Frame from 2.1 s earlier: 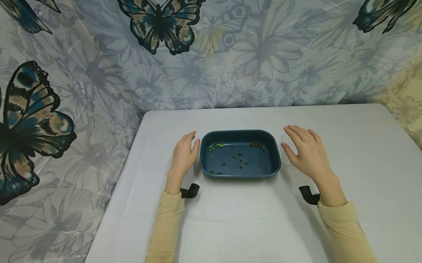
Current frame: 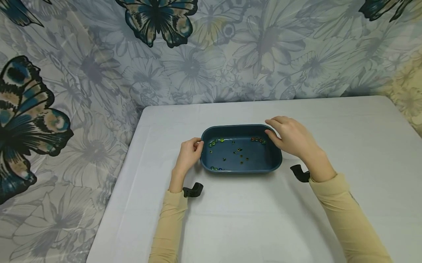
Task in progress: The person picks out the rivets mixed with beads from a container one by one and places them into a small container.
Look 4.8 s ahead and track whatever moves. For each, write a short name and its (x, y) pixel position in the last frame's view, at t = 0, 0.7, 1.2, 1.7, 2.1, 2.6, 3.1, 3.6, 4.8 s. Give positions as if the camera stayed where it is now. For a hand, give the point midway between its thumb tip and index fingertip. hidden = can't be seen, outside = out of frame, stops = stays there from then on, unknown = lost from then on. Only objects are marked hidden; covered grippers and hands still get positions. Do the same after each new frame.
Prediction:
right hand: (272, 127) (266, 130) (263, 133) (261, 138) (258, 139) (258, 139) (257, 140) (255, 144) (251, 155)

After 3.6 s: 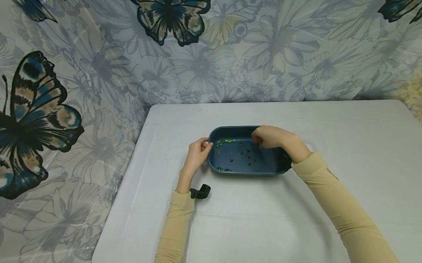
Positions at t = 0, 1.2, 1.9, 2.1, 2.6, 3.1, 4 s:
right hand: (264, 145) (260, 156) (260, 159) stops

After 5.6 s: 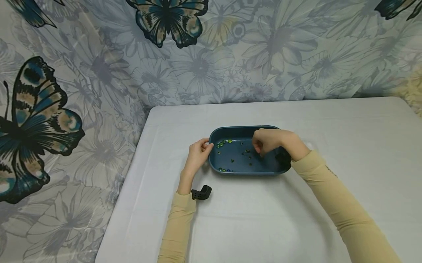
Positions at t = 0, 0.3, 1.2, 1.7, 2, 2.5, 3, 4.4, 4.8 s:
small metal rivet: (260, 153) (263, 152) (272, 148) (276, 146) (280, 144) (286, 142) (293, 140) (304, 141) (304, 141)
right hand: (267, 154) (271, 153) (279, 150) (284, 148) (288, 146) (295, 145) (302, 144) (313, 144) (313, 144)

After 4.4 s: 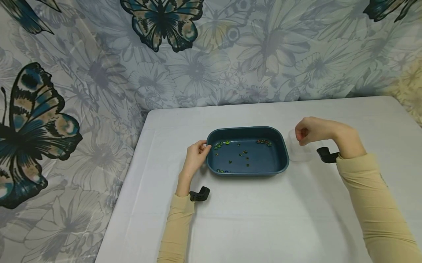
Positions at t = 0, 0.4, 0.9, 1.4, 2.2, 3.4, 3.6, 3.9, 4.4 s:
small metal rivet: (299, 141) (299, 141) (299, 141) (296, 156) (296, 156) hidden hidden hidden hidden
right hand: (307, 144) (308, 144) (308, 144) (308, 143) (301, 141) (282, 144) (278, 146) (274, 147) (268, 150)

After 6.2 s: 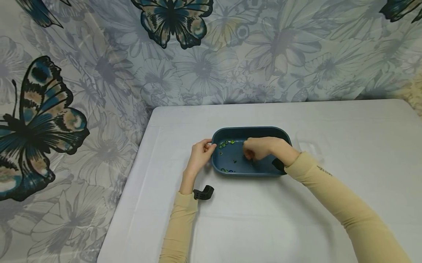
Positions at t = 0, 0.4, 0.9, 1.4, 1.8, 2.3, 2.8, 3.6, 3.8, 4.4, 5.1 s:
small metal rivet: hidden hidden hidden (250, 162) (250, 162) (250, 162) (253, 161) (258, 158) (260, 157) (264, 156) (271, 152)
right hand: (259, 160) (258, 162) (258, 165) (257, 164) (257, 164) (258, 165) (261, 164) (267, 160) (268, 159) (272, 158) (279, 155)

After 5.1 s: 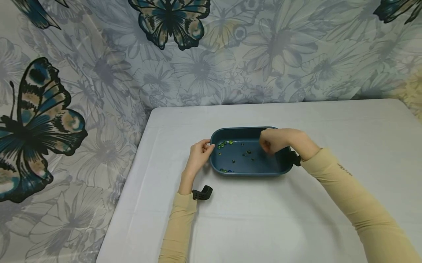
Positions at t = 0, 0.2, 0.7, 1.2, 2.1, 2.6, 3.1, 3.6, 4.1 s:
small metal rivet: (268, 152) (270, 152) (274, 149) (278, 147) (288, 144) (293, 142) (298, 143) (302, 143) (306, 144)
right hand: (276, 155) (277, 154) (282, 152) (286, 150) (297, 147) (302, 146) (307, 146) (311, 146) (314, 146)

